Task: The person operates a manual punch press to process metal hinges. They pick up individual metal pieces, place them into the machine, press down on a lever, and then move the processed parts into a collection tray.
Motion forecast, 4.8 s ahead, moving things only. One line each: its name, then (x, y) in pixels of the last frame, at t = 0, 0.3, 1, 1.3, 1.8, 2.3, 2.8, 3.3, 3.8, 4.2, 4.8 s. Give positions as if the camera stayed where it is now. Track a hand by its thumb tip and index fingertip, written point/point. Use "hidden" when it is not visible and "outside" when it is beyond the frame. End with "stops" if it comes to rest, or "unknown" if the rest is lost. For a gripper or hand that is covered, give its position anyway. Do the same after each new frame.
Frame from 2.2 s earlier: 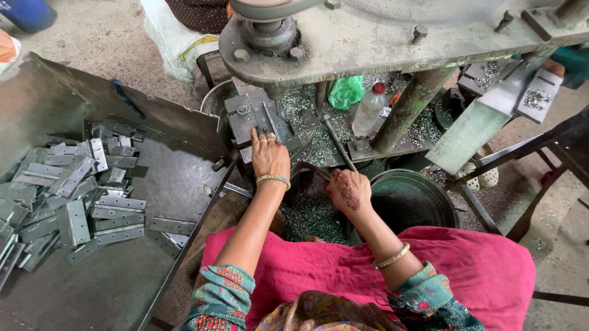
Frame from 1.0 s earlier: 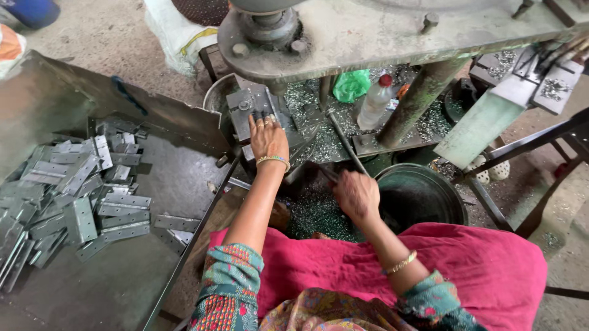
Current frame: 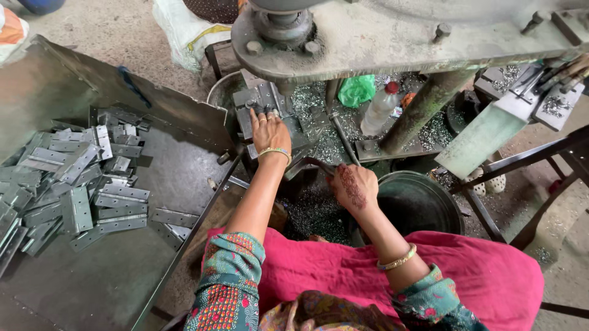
curved metal press lever: (318, 164) (325, 175) (326, 181) (327, 177) (315, 177) (301, 163) (304, 159) (297, 161) (306, 162) (305, 160) (312, 163)
steel hinge: (175, 218) (175, 218) (175, 218) (175, 218) (175, 218) (176, 209) (188, 197) (194, 198) (170, 197) (189, 200) (280, 135)
left hand: (277, 122)/(272, 117) (277, 122)/(271, 118) (275, 119)/(267, 113) (276, 121)/(269, 117) (250, 162)/(244, 143) (185, 206)/(173, 201) (196, 205)/(183, 194) (196, 209)/(187, 202) (166, 196)/(158, 202) (188, 199)/(173, 207) (294, 157)/(292, 142)
right hand: (334, 185)/(344, 185) (339, 197)/(350, 194) (339, 200)/(350, 197) (345, 198)/(355, 198) (340, 194)/(358, 195) (319, 165)/(342, 166) (321, 164)/(344, 170) (316, 162)/(336, 163) (328, 168)/(337, 166) (322, 167)/(332, 164) (320, 175)/(332, 166)

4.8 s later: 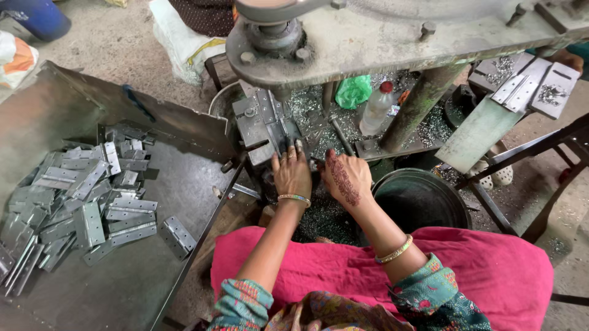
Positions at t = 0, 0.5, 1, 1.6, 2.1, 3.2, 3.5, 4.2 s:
curved metal press lever: (316, 163) (326, 181) (322, 174) (324, 176) (324, 179) (314, 169) stops
steel hinge: (283, 136) (277, 121) (273, 116) (272, 112) (272, 111) (286, 142) (290, 121) (277, 124)
left hand: (298, 158)/(296, 143) (284, 151)/(279, 147) (284, 140)/(279, 143) (287, 140)/(280, 143) (281, 134)/(276, 131) (297, 170)/(285, 150) (292, 131)/(296, 117) (298, 145)/(278, 132)
right hand: (324, 174)/(335, 165) (342, 201)/(352, 198) (334, 193)/(345, 187) (339, 195)/(351, 195) (338, 204)/(349, 195) (331, 182)/(337, 184) (331, 179)/(337, 183) (337, 180)/(343, 182)

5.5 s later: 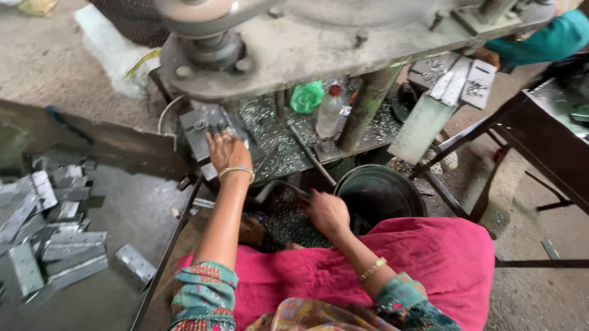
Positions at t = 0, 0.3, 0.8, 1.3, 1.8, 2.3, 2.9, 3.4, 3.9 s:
curved metal press lever: (287, 186) (292, 184) (296, 187) (281, 171) (271, 174) (281, 166) (287, 168) (302, 186) (299, 186)
steel hinge: (225, 123) (233, 123) (228, 113) (240, 117) (240, 117) (240, 117) (240, 117) hidden hidden
steel hinge: (134, 266) (134, 266) (134, 266) (134, 266) (143, 241) (149, 266) (257, 149) (251, 138) (240, 129)
left hand: (238, 144)/(231, 138) (242, 145)/(238, 141) (243, 134)/(237, 126) (170, 259)/(141, 270) (173, 231)/(156, 222) (152, 253)/(142, 250) (279, 169)/(259, 153) (269, 163)/(252, 146) (257, 150)/(242, 141)
right hand: (303, 206)/(313, 200) (310, 200)/(317, 199) (320, 215)/(327, 206) (304, 169)/(317, 162) (292, 170)/(307, 167) (300, 166)/(314, 162) (304, 181)/(311, 175) (325, 209)/(331, 205) (317, 204)/(325, 202)

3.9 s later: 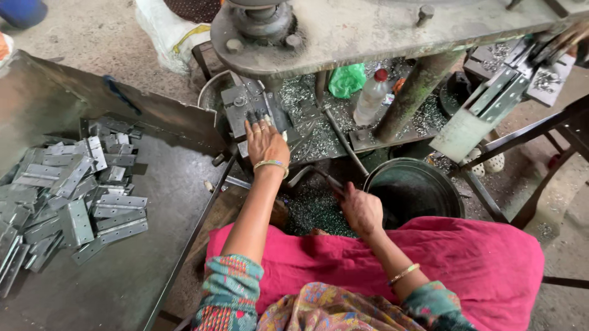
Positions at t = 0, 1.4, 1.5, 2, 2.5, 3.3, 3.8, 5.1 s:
curved metal press lever: (322, 174) (321, 171) (317, 163) (319, 161) (315, 158) (316, 162) (315, 163) (327, 179)
steel hinge: (269, 110) (267, 101) (273, 112) (291, 105) (282, 127) (271, 114) (271, 119) (267, 100)
left hand: (283, 134)/(268, 123) (275, 117)/(266, 105) (283, 133)/(268, 116) (295, 116)/(293, 107) (297, 149)/(277, 133) (280, 133)/(271, 131) (281, 140)/(275, 139) (274, 120)/(269, 115)
right hand: (339, 194)/(348, 193) (339, 191)/(347, 189) (334, 183)/(342, 183) (329, 172)/(337, 176) (332, 173)/(339, 175) (335, 181)/(343, 180) (334, 180)/(343, 181) (344, 206)/(354, 199)

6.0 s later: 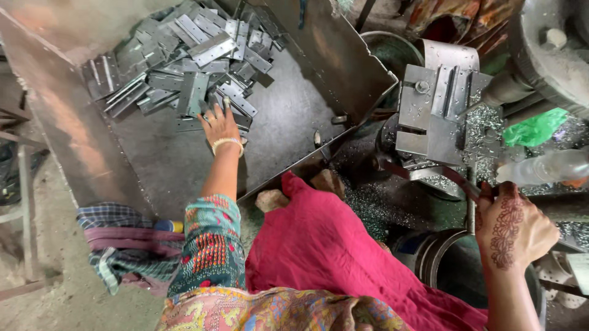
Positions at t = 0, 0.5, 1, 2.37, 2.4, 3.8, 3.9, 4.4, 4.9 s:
curved metal press lever: (449, 174) (446, 172) (451, 171) (456, 169) (456, 169) (441, 192) (441, 199) (437, 193) (446, 177)
steel hinge: (192, 94) (192, 94) (209, 81) (464, 138) (466, 138) (476, 113) (475, 128) (468, 109) (478, 97)
steel hinge: (235, 103) (269, 129) (276, 134) stops
steel hinge: (230, 124) (256, 146) (269, 139) stops
steel hinge: (190, 124) (190, 124) (218, 111) (260, 186) stops
left hand: (242, 141)/(226, 105) (274, 155)/(265, 133) (222, 112)/(192, 88) (422, 136)/(424, 112) (427, 140)/(431, 118) (433, 140)/(429, 120) (427, 137)/(431, 119) (430, 129)/(421, 119) (437, 118)/(432, 110)
right hand: (480, 197)/(502, 213) (485, 190)/(504, 214) (489, 193)/(499, 219) (473, 193)/(482, 189) (470, 194)/(481, 188) (443, 226)/(455, 226) (440, 233)/(455, 229) (441, 223)/(452, 226) (452, 209)/(460, 215)

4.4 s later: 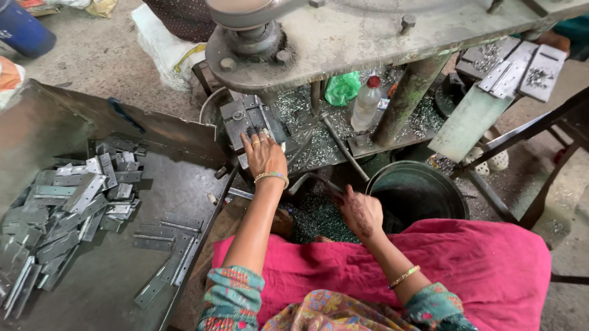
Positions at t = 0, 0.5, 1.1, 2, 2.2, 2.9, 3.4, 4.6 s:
curved metal press lever: (322, 180) (316, 166) (326, 175) (316, 165) (317, 162) (320, 166) (316, 166) (323, 173)
steel hinge: (267, 124) (270, 112) (271, 112) (289, 120) (285, 114) (293, 129) (282, 132) (269, 123)
left hand: (277, 144)/(269, 140) (277, 133)/(272, 129) (268, 127)/(266, 121) (288, 134)/(289, 125) (283, 126)/(279, 119) (303, 140)/(298, 122) (295, 146)/(275, 131) (277, 142)/(271, 138)
right hand: (340, 199)/(350, 196) (336, 185)/(345, 185) (342, 195)/(351, 195) (335, 177)/(339, 181) (333, 178)/(339, 182) (332, 177)/(342, 179) (333, 183)/(341, 185) (337, 193)/(346, 188)

